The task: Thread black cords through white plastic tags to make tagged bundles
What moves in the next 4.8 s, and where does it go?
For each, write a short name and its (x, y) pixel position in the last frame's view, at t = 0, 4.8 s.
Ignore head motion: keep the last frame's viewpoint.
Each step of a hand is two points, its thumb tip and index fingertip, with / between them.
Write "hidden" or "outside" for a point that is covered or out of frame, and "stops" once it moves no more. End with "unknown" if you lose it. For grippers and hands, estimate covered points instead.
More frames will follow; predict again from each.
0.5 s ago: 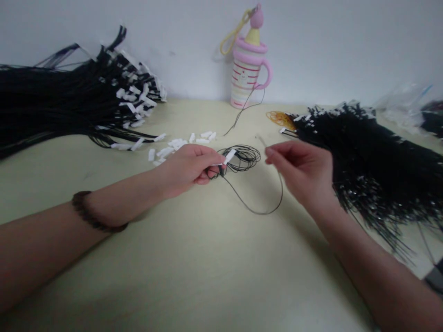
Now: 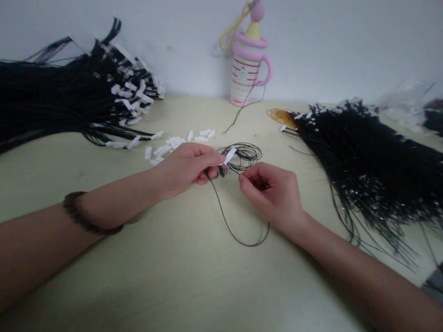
bundle of black cords with white tags: (239, 161) (333, 222)
right hand: (245, 181)/(244, 185) (335, 57)/(319, 72)

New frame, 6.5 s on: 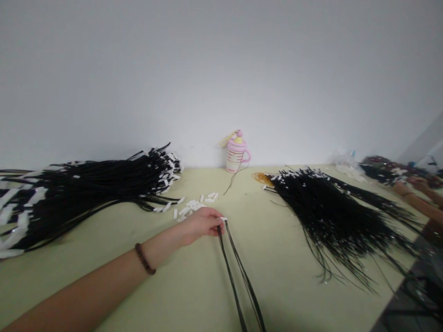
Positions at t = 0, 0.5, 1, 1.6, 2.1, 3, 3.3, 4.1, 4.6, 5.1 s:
bundle of black cords with white tags: (239, 277) (236, 280) (231, 280) (229, 268) (238, 272) (249, 271) stops
small white plastic tag: hidden hidden hidden hidden (249, 217) (242, 223) (244, 226) (251, 214) (243, 218) (240, 220)
left hand: (229, 222)/(226, 224) (229, 225)/(229, 228) (225, 218)/(225, 220) (228, 216)/(226, 219) (228, 212)/(230, 220) (233, 224)/(239, 230) stops

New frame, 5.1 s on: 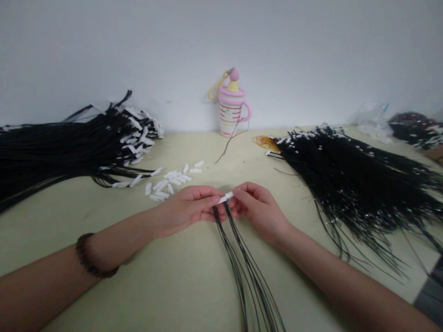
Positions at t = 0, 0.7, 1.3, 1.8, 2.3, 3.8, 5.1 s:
left hand: (220, 200)/(228, 205) (220, 200)/(223, 209) (219, 201)/(221, 209) (220, 202)/(221, 210) (218, 195)/(219, 201) stops
right hand: (233, 189)/(235, 196) (226, 200)/(231, 201) (221, 209)/(221, 222) (222, 213)/(222, 225) (271, 200)/(272, 204) (249, 207)/(250, 214) (242, 208)/(242, 220)

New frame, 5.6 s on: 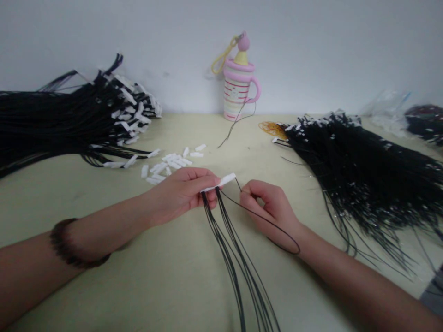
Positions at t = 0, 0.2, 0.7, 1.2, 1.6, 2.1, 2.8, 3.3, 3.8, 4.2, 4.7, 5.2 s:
bundle of black cords with white tags: (236, 253) (237, 254) (238, 255) (209, 240) (218, 252) (234, 272) (236, 249) (227, 283) (239, 277) (241, 271) (240, 259) (239, 257)
small white plastic tag: (228, 179) (230, 183) (230, 185) (206, 140) (229, 176) (244, 213) (229, 170) (253, 215) (249, 229) (241, 208) (232, 187) (230, 184)
left hand: (221, 181)/(220, 191) (224, 185)/(222, 195) (226, 185)/(224, 196) (203, 144)/(193, 158) (217, 176)/(212, 189) (235, 210)/(227, 224) (222, 175)/(217, 187) (238, 206)/(227, 223) (243, 224)/(236, 234) (236, 206)/(231, 216) (227, 188)/(224, 197) (227, 183)/(221, 194)
right hand: (243, 196)/(248, 210) (244, 195)/(245, 203) (244, 193)/(241, 203) (247, 230)/(245, 240) (246, 179)/(243, 177) (241, 192)/(228, 175) (246, 204)/(237, 200) (234, 205)/(218, 207) (235, 199)/(234, 192) (249, 185)/(242, 171) (236, 200)/(244, 219) (249, 217)/(238, 206)

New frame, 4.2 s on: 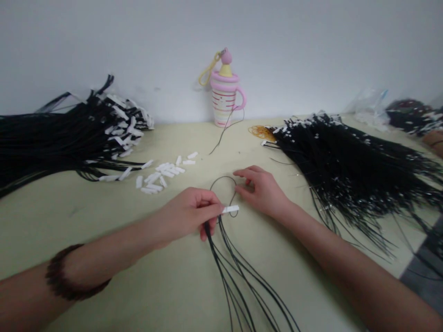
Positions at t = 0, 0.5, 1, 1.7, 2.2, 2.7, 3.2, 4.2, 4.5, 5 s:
bundle of black cords with white tags: (233, 267) (233, 257) (230, 255) (228, 253) (228, 253) (228, 254) (229, 258) (227, 252) (206, 260) (220, 266)
small white plastic tag: (231, 209) (222, 190) (220, 188) (218, 184) (217, 183) (218, 183) (221, 189) (217, 181) (216, 191) (230, 218)
left hand: (227, 208)/(222, 218) (218, 192)/(215, 200) (217, 188)/(212, 197) (214, 186)/(209, 195) (213, 184)/(207, 193) (213, 185)/(209, 194) (215, 190)/(212, 199) (211, 181)/(208, 190) (206, 190)/(202, 198) (223, 215)/(218, 226)
right hand: (240, 187)/(233, 174) (227, 203)/(236, 220) (237, 217)/(227, 207) (316, 127)/(318, 121) (241, 196)/(242, 205) (239, 196)/(241, 206) (233, 199)/(236, 208) (228, 202)/(227, 203) (230, 212)/(221, 208) (241, 190)/(227, 175)

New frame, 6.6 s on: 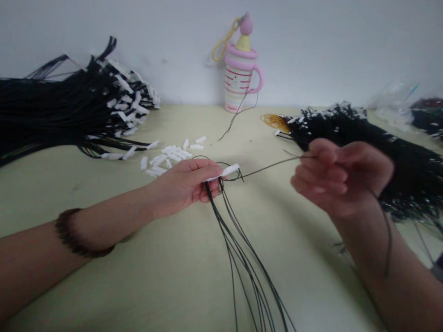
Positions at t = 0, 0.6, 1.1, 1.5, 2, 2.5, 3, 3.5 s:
bundle of black cords with white tags: (239, 247) (239, 243) (239, 243) (239, 243) (240, 245) (240, 250) (239, 248) (212, 251)
small white plastic tag: (230, 170) (228, 168) (228, 167) (228, 167) (229, 169) (233, 177) (233, 175) (232, 179)
left hand: (225, 171)/(222, 179) (224, 170)/(222, 178) (223, 169)/(221, 177) (225, 170)/(219, 178) (225, 172)/(220, 180) (228, 178)/(224, 187) (228, 175)/(223, 185) (221, 176)/(217, 187)
right hand: (324, 149)/(326, 163) (267, 169)/(264, 170) (252, 190)/(252, 200) (251, 189)/(253, 200) (248, 190)/(249, 199) (245, 189)/(243, 197) (244, 188)/(240, 193) (245, 193)/(235, 190)

